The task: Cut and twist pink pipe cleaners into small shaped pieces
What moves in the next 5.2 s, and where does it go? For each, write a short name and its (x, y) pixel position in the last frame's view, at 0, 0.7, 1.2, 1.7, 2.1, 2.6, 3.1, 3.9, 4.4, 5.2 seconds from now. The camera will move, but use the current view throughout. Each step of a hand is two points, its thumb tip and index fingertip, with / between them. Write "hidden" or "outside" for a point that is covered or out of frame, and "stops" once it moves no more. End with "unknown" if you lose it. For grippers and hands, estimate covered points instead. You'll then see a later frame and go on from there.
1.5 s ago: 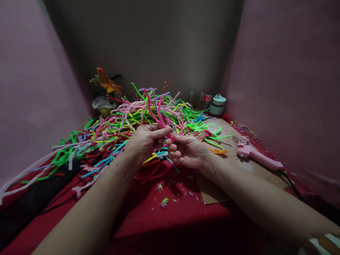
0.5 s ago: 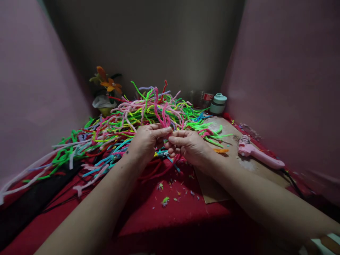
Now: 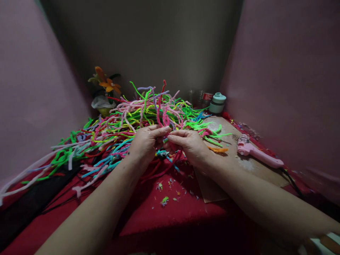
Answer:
pink pipe cleaner piece: (166, 123) (166, 124) (168, 126) (169, 132) (167, 129) (169, 132) (169, 128) (168, 132) (168, 136) (169, 138)
left hand: (172, 130)/(166, 133) (174, 129)/(169, 133) (172, 131)/(172, 133) (169, 141)/(167, 145) (172, 136)/(165, 141) (169, 135)/(170, 137) (172, 132)/(165, 138) (171, 139)/(168, 145) (169, 136)/(164, 143) (172, 137)/(168, 139)
right hand: (168, 137)/(166, 140) (168, 139)/(167, 141) (171, 137)/(172, 138) (169, 142)/(171, 145) (175, 138)/(172, 145) (170, 135)/(171, 140) (172, 137)/(171, 142) (174, 133)/(166, 131) (171, 137)/(171, 143) (170, 141)/(171, 145)

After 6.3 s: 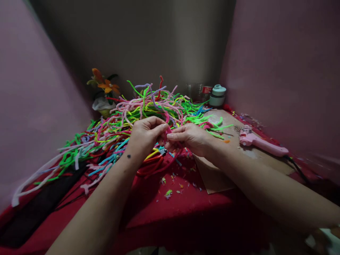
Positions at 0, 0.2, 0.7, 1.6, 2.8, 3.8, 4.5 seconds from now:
pink pipe cleaner piece: (168, 132) (169, 133) (171, 133) (171, 133) (167, 134) (177, 124) (184, 120)
left hand: (170, 127)/(168, 130) (170, 127)/(169, 130) (170, 128)/(169, 131) (173, 129)/(166, 133) (171, 126)/(164, 132) (180, 132)/(176, 137) (175, 128)/(177, 130)
right hand: (166, 138)/(168, 144) (165, 140)/(166, 144) (167, 141)/(170, 144) (168, 140)/(169, 142) (166, 134)/(169, 141) (173, 127)/(178, 131) (181, 120)/(186, 121)

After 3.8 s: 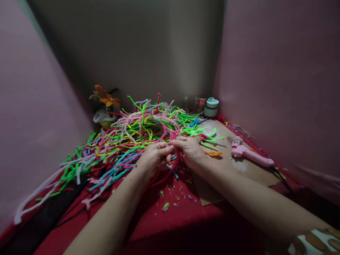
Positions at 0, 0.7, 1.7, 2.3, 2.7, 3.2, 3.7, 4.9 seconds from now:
pink pipe cleaner piece: (174, 140) (181, 135) (172, 139) (172, 142) (169, 143) (170, 145) (171, 141) (170, 140)
left hand: (176, 147)/(173, 151) (172, 143)/(173, 145) (171, 147)/(173, 145) (169, 146)/(171, 147) (167, 150)/(168, 153) (165, 153)/(167, 154) (166, 147)/(172, 144) (169, 147)/(167, 150)
right hand: (170, 143)/(174, 146) (178, 135)/(182, 136) (173, 144)/(175, 146) (172, 146)/(174, 147) (170, 148)/(171, 147) (171, 151)/(168, 151) (169, 148)/(171, 147) (170, 144)/(169, 145)

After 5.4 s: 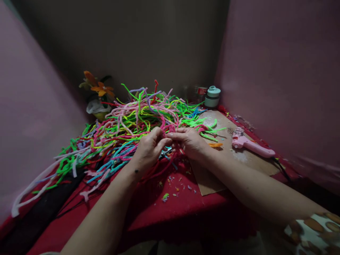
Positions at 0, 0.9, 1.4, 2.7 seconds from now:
left hand: (169, 140)/(163, 142) (165, 145)/(171, 131) (170, 151)/(170, 147) (173, 141)/(172, 145)

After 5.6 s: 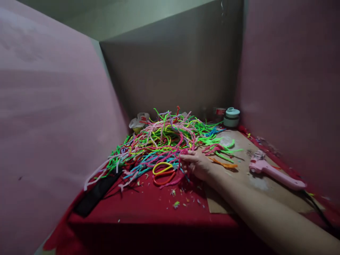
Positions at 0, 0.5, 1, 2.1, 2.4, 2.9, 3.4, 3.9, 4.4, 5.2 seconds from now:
pink pipe cleaner piece: (183, 154) (184, 155) (183, 155) (182, 155) (183, 154) (184, 156) (183, 154) (176, 149) (177, 153) (177, 153)
right hand: (180, 156)/(182, 159) (180, 157)/(182, 160) (180, 158)/(181, 159) (180, 162)/(181, 166) (180, 161)/(181, 163) (180, 154)/(183, 155) (179, 156)/(181, 156) (178, 159)/(181, 161) (182, 151)/(183, 153) (179, 156)/(181, 159)

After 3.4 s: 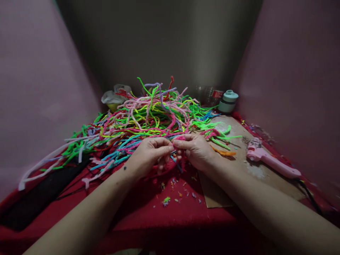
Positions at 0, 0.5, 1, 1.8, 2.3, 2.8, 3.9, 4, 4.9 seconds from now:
pink pipe cleaner piece: (178, 140) (169, 133) (170, 138) (170, 138) (170, 138) (173, 142) (167, 141) stops
left hand: (176, 148)/(173, 153) (167, 140)/(166, 141) (172, 145)/(170, 145) (173, 146)/(172, 143) (173, 148)/(176, 147) (172, 149)/(171, 150) (170, 139)/(167, 142) (171, 139)/(167, 142) (175, 145)/(171, 145)
right hand: (173, 142)/(175, 143) (171, 146)/(174, 149) (177, 135)/(179, 138) (173, 143)/(175, 147) (171, 143)/(170, 140) (170, 145)/(172, 144) (168, 147)/(168, 150) (169, 147)/(168, 150) (172, 149)/(169, 154)

